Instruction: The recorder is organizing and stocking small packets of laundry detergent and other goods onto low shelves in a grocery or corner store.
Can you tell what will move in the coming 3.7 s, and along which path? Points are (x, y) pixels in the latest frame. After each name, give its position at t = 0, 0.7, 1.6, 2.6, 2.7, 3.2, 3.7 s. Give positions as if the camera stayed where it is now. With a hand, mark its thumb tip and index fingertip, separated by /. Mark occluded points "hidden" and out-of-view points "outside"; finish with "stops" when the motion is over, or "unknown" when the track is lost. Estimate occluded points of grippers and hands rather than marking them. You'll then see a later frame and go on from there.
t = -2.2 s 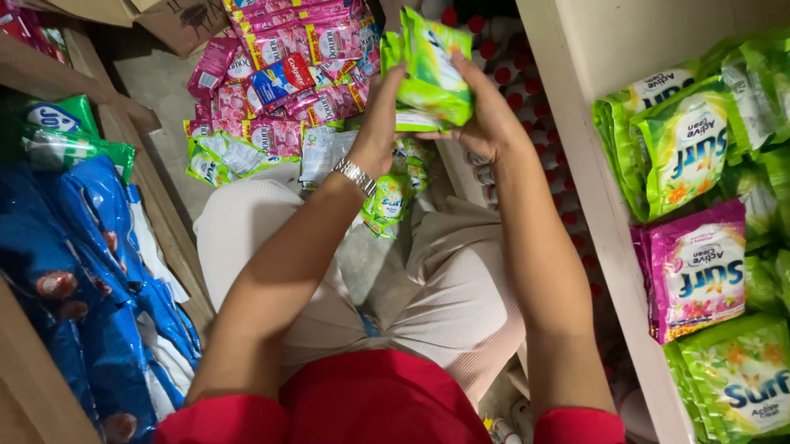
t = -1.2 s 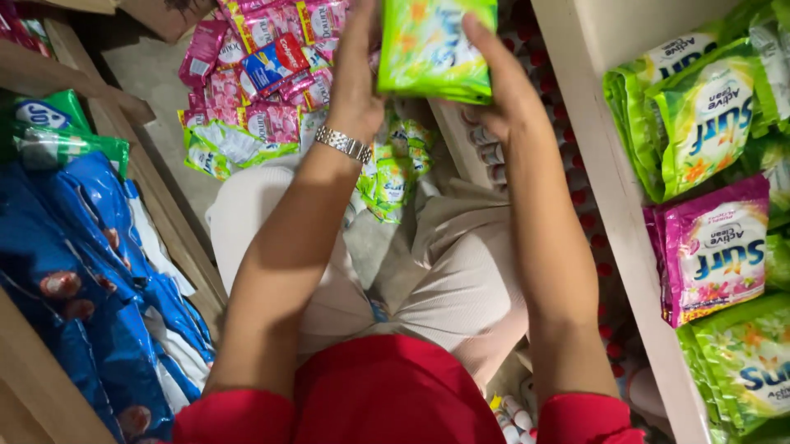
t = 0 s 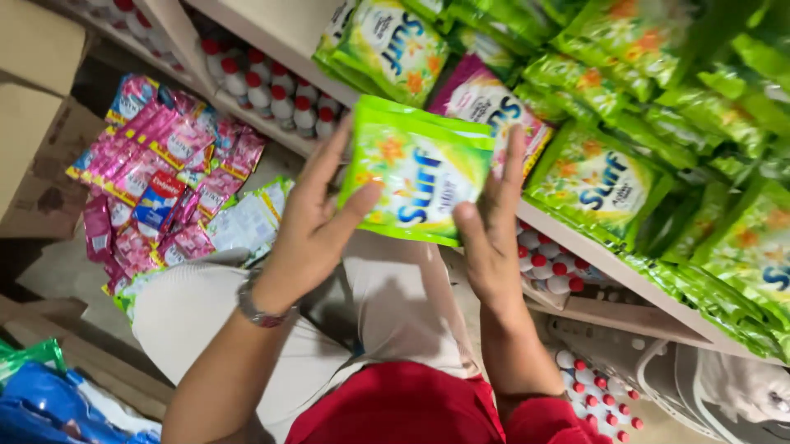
folded stack of green Surf sachets: (417, 173) (510, 162) (459, 74) outside outside outside (416, 32)
left hand: (376, 191)/(352, 118) (469, 163)/(467, 106) (427, 86)/(415, 35) outside outside outside (400, 34)/outside
right hand: (447, 208)/(500, 133) (497, 230)/(562, 162) (459, 161)/(514, 77) (429, 88)/outside (423, 86)/outside (392, 87)/outside (495, 74)/(544, 10)

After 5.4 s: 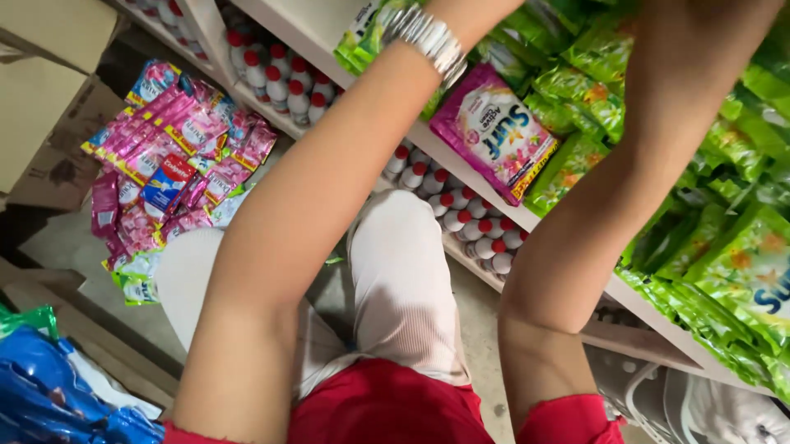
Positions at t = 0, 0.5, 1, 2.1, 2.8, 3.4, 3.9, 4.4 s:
strip of green Surf sachets: (138, 277) (138, 277) (138, 277) (138, 277) (138, 277) (143, 303) outside (24, 118)
stack of white Ariel sachets: (230, 207) (230, 207) (230, 207) (250, 245) (238, 237) (241, 226) stops
right hand: outside outside (632, 12)/outside (186, 211)/(171, 182) (194, 207)/(173, 181) (188, 206)/(164, 181) (187, 199)/(159, 176) (164, 109)/(155, 100)

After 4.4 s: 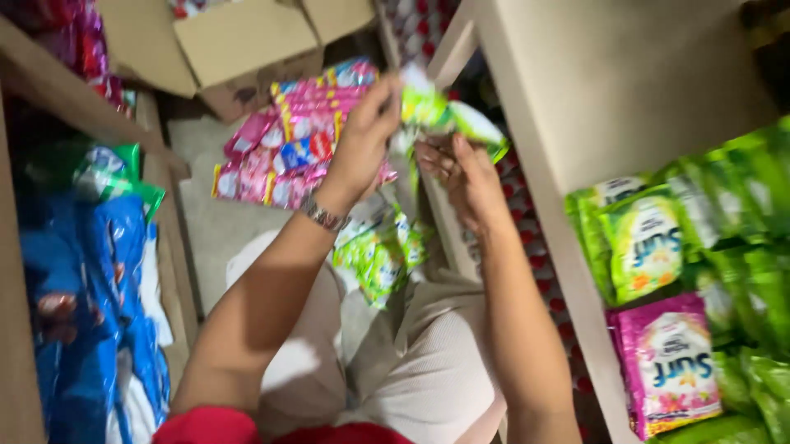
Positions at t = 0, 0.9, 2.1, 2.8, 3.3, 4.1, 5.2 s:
strip of green Surf sachets: (438, 117) (415, 144) (400, 161) (463, 177) (404, 177) (427, 165) (373, 122)
left hand: (404, 104)/(412, 82) (410, 122)/(399, 73) (416, 115)/(401, 101) (422, 195)/(422, 179) (420, 139)/(411, 138) (436, 184)/(432, 117) (355, 76)/(357, 61)
right hand: (457, 141)/(446, 124) (442, 179)/(464, 121) (443, 162)/(446, 144) (512, 140)/(512, 135) (451, 159)/(447, 154) (486, 143)/(487, 146) (437, 211)/(430, 199)

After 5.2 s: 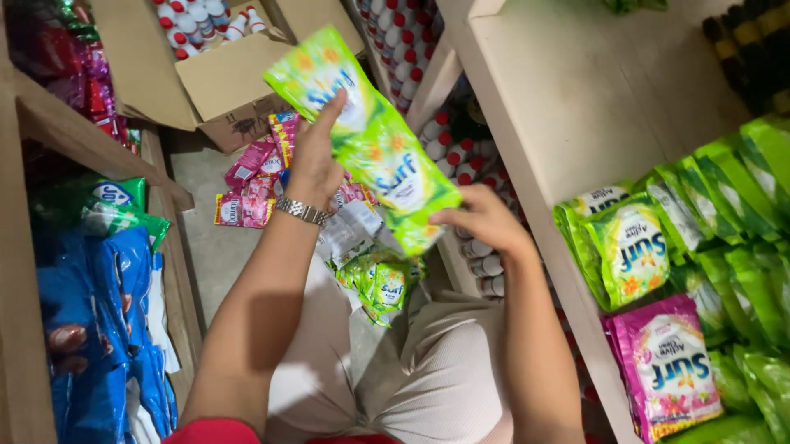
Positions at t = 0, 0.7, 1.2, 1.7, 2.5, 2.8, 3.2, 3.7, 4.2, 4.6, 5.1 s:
strip of green Surf sachets: (368, 142) (452, 185) (444, 184) (392, 149) (417, 174) (411, 162) (428, 163) (436, 176) (416, 169) (423, 164) (435, 175)
left hand: (348, 99)/(350, 86) (425, 156)/(442, 159) (452, 191)/(447, 159) (370, 119)/(396, 116) (412, 150)/(410, 137) (399, 144)/(392, 123) (415, 159)/(409, 138) (417, 146)/(439, 152) (413, 155)/(426, 161) (416, 166)/(417, 151) (433, 177)/(436, 159)
right hand: (432, 224)/(425, 214) (469, 163)/(466, 162) (461, 152)/(459, 154) (440, 190)/(423, 182) (450, 202)/(449, 163) (454, 200)/(470, 150) (448, 170)/(488, 105) (462, 144)/(476, 119) (438, 152)/(428, 145) (441, 170)/(437, 149) (452, 175)/(438, 165)

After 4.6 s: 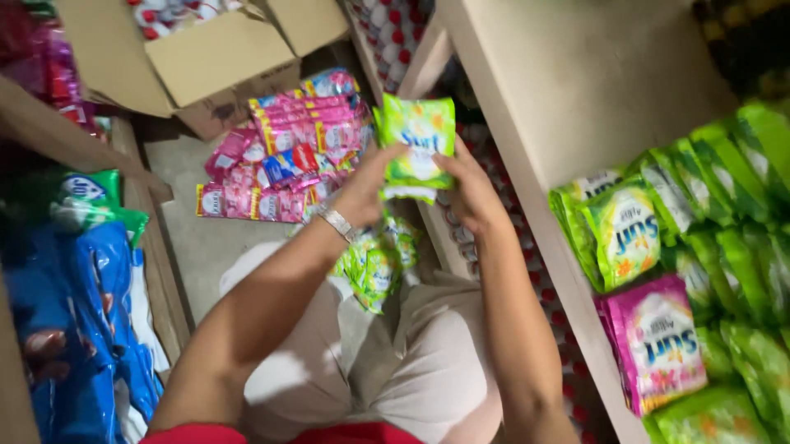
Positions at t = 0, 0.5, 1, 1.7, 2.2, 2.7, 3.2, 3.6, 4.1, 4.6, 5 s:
strip of green Surf sachets: (416, 144) (414, 152) (431, 212) (488, 319) (502, 315) (604, 244) (650, 192) (643, 198) (643, 197) (640, 205) (637, 217)
left hand: (408, 146)/(409, 131) (427, 158)/(430, 138) (455, 250)/(460, 202) (509, 327)/(518, 306) (520, 347)/(519, 299) (610, 248)/(599, 211) (660, 177)/(630, 133) (662, 187)/(701, 155) (671, 186)/(704, 161) (664, 203)/(694, 185) (642, 224)/(677, 199)
right hand: (435, 150)/(430, 128) (447, 155)/(431, 144) (489, 235)/(502, 202) (576, 378)/(569, 316) (550, 387)/(623, 345) (659, 329)/(758, 305) (638, 261)/(729, 248) (633, 260)/(711, 233) (643, 257)/(709, 229) (636, 260)/(705, 232) (634, 260)/(714, 232)

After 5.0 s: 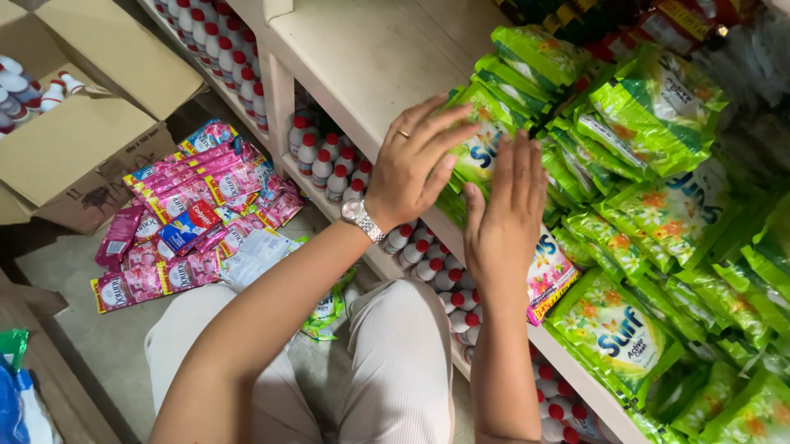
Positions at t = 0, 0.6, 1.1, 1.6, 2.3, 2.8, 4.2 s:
stack of white Ariel sachets: (259, 257) (259, 257) (259, 257) (267, 263) (213, 181) (292, 130) (404, 97)
left hand: (454, 152)/(473, 122) (268, 137)/(266, 111) (249, 287)/(237, 266) (244, 283)/(240, 267) (192, 240)/(177, 190) (282, 177)/(270, 145) (372, 104)/(367, 79)
right hand: (469, 185)/(507, 137) (325, 215)/(316, 178) (260, 235)/(245, 208) (262, 230)/(252, 202) (262, 199)/(271, 179) (319, 168)/(351, 116) (365, 192)/(395, 150)

